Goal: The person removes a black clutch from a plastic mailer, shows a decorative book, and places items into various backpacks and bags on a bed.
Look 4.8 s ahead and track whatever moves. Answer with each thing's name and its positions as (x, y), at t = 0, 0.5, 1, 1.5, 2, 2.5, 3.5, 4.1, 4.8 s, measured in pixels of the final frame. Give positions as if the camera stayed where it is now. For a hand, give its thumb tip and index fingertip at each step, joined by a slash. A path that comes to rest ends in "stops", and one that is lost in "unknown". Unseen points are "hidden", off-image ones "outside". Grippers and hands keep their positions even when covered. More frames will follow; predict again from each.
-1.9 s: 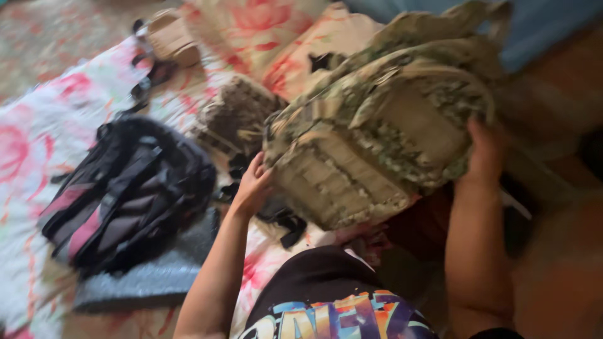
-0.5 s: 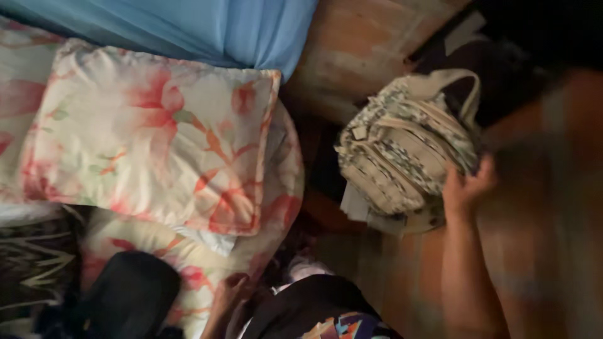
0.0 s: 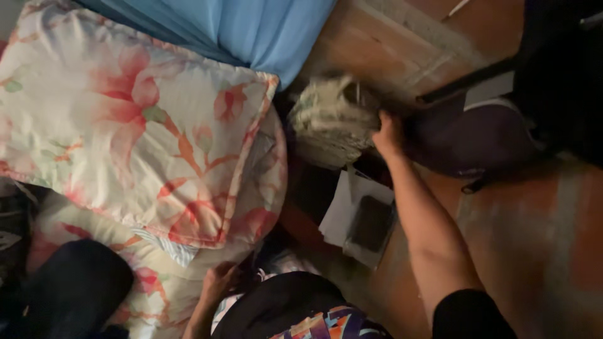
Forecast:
camouflage backpack: (334, 122) (318, 132) outside stops
black and pink backpack: outside outside outside outside outside outside outside outside (130, 309)
left hand: (236, 264)/(238, 263) (231, 263)/(232, 261) (231, 285)/(232, 281) (201, 338)/(205, 334) outside outside outside outside outside
right hand: (377, 120)/(386, 103) (366, 135)/(385, 113) (294, 194)/(290, 179) (210, 297)/(201, 281) outside outside outside outside (144, 288)/(135, 276)

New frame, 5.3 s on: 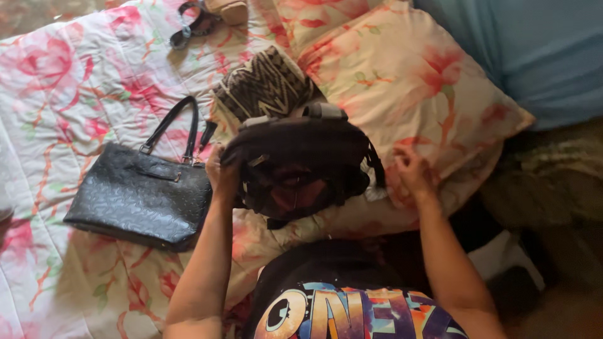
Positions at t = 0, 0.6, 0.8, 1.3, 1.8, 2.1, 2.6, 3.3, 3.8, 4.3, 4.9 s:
black and pink backpack: (297, 168) (327, 167) (324, 186) (328, 190) (330, 196) (331, 202) (337, 201) (338, 200) (335, 202) (331, 209) (311, 207)
left hand: (242, 152)/(236, 151) (287, 126)/(273, 127) (274, 117)/(276, 130) (304, 163)/(300, 141) (326, 166)/(320, 136) (328, 168)/(322, 153) (324, 165)/(315, 156) (328, 165)/(315, 161) (315, 166)/(306, 164) (311, 166)/(301, 165) (286, 165)/(280, 162)
right hand: (393, 156)/(394, 147) (402, 145)/(413, 133) (387, 158)/(396, 148) (365, 192)/(371, 178) (341, 222)/(334, 211) (337, 182)/(345, 178) (409, 187)/(417, 187) (351, 188)/(353, 182) (333, 198)/(329, 201) (320, 190)/(318, 189) (366, 184)/(361, 175)

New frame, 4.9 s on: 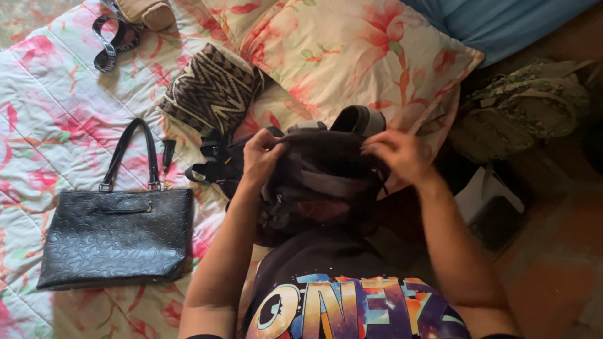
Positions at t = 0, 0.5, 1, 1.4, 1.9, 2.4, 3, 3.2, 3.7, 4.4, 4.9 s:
black and pink backpack: (318, 184) (312, 185) (291, 169) (300, 174) (311, 196) (487, 216) outside outside (554, 315) (526, 308) (586, 325)
dark flat case: (496, 223) (496, 223) (496, 223) (496, 223) (496, 223) (496, 223) (496, 223) (496, 223) (496, 223) (577, 240) (555, 200)
left hand: (284, 146)/(278, 144) (284, 135)/(276, 126) (336, 141)/(334, 137) (280, 124)/(270, 124) (252, 167)/(245, 149) (363, 139)/(370, 130) (449, 211)/(447, 213) (465, 219)/(458, 221) (516, 241)/(511, 239) (525, 248)/(519, 233) (508, 206)/(505, 191)
right hand: (370, 155)/(363, 146) (349, 163)/(356, 141) (336, 146)/(340, 124) (353, 149)/(357, 132) (360, 181)/(369, 168) (509, 267)/(535, 259) outside outside outside outside outside

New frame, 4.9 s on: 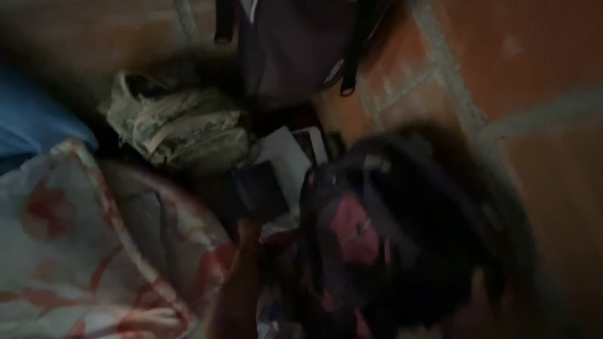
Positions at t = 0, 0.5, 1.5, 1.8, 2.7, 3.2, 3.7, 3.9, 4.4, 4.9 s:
black and pink backpack: (400, 240) (342, 146) (339, 154) (341, 147) (332, 137) (344, 148) (342, 144) (347, 145) stops
dark flat case: (260, 191) (256, 202) (256, 202) (256, 202) (256, 202) (256, 202) (256, 202) (256, 202) (256, 202) (257, 217)
white paper sheets: (285, 165) (285, 165) hidden hidden (276, 197) (273, 177) (273, 177) (279, 189) (269, 201) (274, 206)
left hand: (263, 207)/(245, 198) (316, 225)/(301, 214) (321, 100)/(318, 89) (300, 95)/(302, 76) (270, 175)/(266, 170) (303, 152)/(310, 150) (297, 165)/(299, 167) (289, 199)/(287, 201) (264, 242)/(256, 245) (261, 232)/(251, 237)
right hand: (501, 275)/(506, 268) (390, 171)/(413, 168) (362, 178)/(391, 165) (385, 153)/(392, 148) (363, 135)/(391, 123) (324, 101)/(339, 77) (333, 94)/(336, 79) (305, 119)/(310, 109) (254, 142)/(242, 113) (282, 247)/(286, 234)

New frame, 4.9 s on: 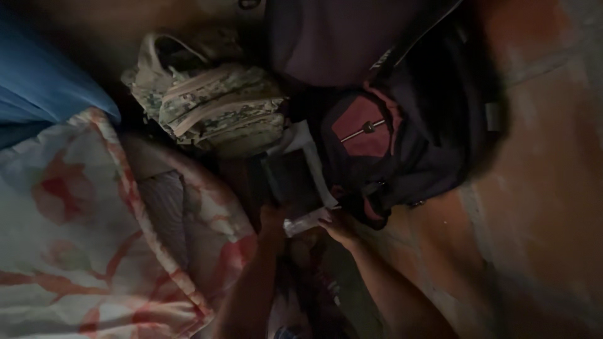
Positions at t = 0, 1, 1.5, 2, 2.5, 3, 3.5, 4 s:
dark flat case: (292, 184) (298, 200) stops
white paper sheets: (311, 174) (337, 176) stops
left hand: (293, 199)/(281, 203) (272, 245)/(270, 242) outside outside outside outside outside outside
right hand: (314, 217)/(318, 205) (298, 266)/(303, 271) outside outside outside outside outside outside

